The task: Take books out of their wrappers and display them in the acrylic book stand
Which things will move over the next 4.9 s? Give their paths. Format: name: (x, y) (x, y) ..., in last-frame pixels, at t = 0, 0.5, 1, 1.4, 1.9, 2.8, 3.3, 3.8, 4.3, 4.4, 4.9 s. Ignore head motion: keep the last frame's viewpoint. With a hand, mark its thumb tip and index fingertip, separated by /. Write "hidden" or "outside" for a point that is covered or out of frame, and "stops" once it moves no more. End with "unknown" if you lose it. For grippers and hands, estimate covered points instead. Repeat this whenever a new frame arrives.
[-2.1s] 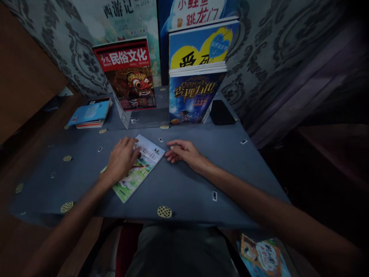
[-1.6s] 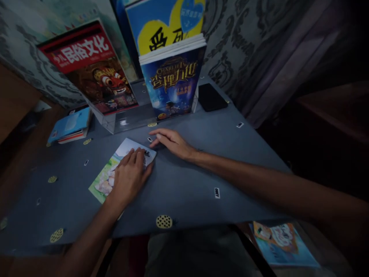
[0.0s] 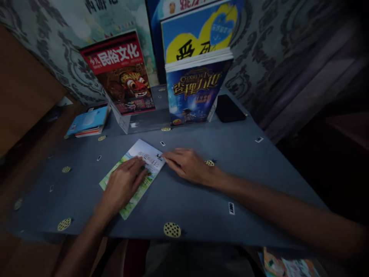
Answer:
paperback with boy playing guitar on cover: (133, 176) (136, 167) (141, 164) (139, 165) (137, 167) (137, 167) (136, 168) (138, 166) (138, 167) (139, 166) (138, 169)
left hand: (145, 171)/(147, 163) (126, 171)/(126, 160) (138, 198)/(134, 168) (145, 199)/(150, 179) (144, 195)/(147, 181) (138, 193)/(145, 181) (135, 190)/(144, 181) (133, 152)/(136, 144) (133, 148)/(135, 140) (132, 148)/(135, 140) (126, 144)/(128, 140)
right hand: (164, 159)/(160, 160) (164, 153)/(163, 156) (163, 147)/(160, 149) (159, 160)/(153, 160) (154, 193)/(139, 192) (150, 208)/(142, 206) (150, 204)/(144, 207) (153, 155)/(155, 141) (142, 214)/(136, 182) (140, 207)/(139, 177) (148, 185)/(148, 163)

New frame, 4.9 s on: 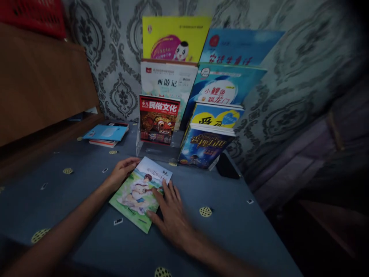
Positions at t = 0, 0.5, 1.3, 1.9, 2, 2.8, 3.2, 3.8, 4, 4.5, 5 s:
paperback with boy playing guitar on cover: (142, 192) (143, 189) (146, 187) (147, 187) (148, 188) (150, 192) (144, 196) (144, 200) stops
right hand: (148, 213)/(151, 190) (157, 200)/(162, 177) (164, 191)/(162, 191) (166, 186)/(163, 186) (168, 184)/(165, 181) (175, 179)/(175, 165) (175, 177)/(176, 179) (175, 175)/(170, 173) (177, 171)/(170, 175) (167, 186)/(169, 172) (175, 178)/(174, 170)

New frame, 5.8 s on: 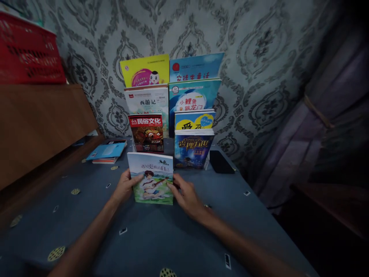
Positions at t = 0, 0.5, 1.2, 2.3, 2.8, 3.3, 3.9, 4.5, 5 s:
paperback with boy playing guitar on cover: (152, 178) (152, 181) (152, 180) (145, 160) (146, 159) (146, 148) (148, 138) (148, 135) (148, 133)
left hand: (144, 175)/(144, 170) (148, 186)/(150, 180) (147, 185)/(148, 179) (139, 170)/(140, 162) (140, 168)/(139, 162) (140, 155)/(138, 149) (139, 146)/(138, 139) (137, 141)/(136, 136) (138, 139)/(136, 132)
right hand: (168, 185)/(165, 184) (169, 193)/(169, 195) (168, 192)/(164, 189) (159, 167)/(156, 160) (159, 165)/(156, 157) (160, 153)/(157, 148) (160, 143)/(159, 141) (159, 139)/(158, 134) (160, 136)/(158, 136)

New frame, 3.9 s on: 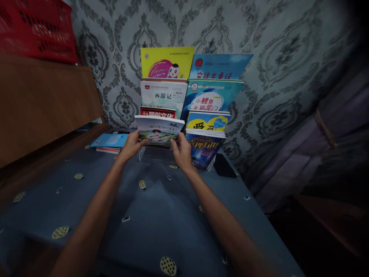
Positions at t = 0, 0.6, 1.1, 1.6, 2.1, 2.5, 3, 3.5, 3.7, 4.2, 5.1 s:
paperback with boy playing guitar on cover: (159, 132) (160, 129) (160, 127) (160, 122) (157, 129) stops
left hand: (148, 139)/(148, 132) (147, 134)/(146, 128) (148, 132)/(146, 124) (149, 130)/(147, 122) (146, 130)/(144, 127) (144, 130)/(145, 127) (143, 128)/(144, 128) (143, 127)/(146, 125) (143, 125)/(146, 126) stops
right hand: (171, 139)/(170, 136) (172, 135)/(171, 129) (173, 132)/(170, 131) (172, 126)/(171, 123) (172, 128)/(169, 120) (170, 131)/(172, 118) (168, 135)/(169, 124) (171, 135)/(170, 123) (171, 134)/(173, 123) (174, 135)/(171, 127) (173, 136)/(170, 131)

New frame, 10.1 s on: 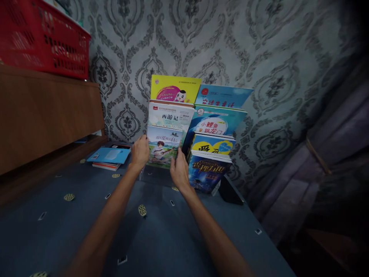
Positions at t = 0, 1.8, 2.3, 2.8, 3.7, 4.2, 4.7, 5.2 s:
small light blue book: (108, 155) (108, 155) (108, 155) (108, 155) (108, 156) (109, 161) (106, 181) (124, 219)
left hand: (147, 139)/(149, 141) (140, 144)/(145, 140) unknown
right hand: (173, 158)/(176, 146) (174, 161)/(178, 148) (156, 204)/(147, 190) (152, 208)/(144, 201) (151, 207)/(143, 205) (152, 207)/(142, 206) (152, 208)/(143, 207) (159, 202)/(150, 199)

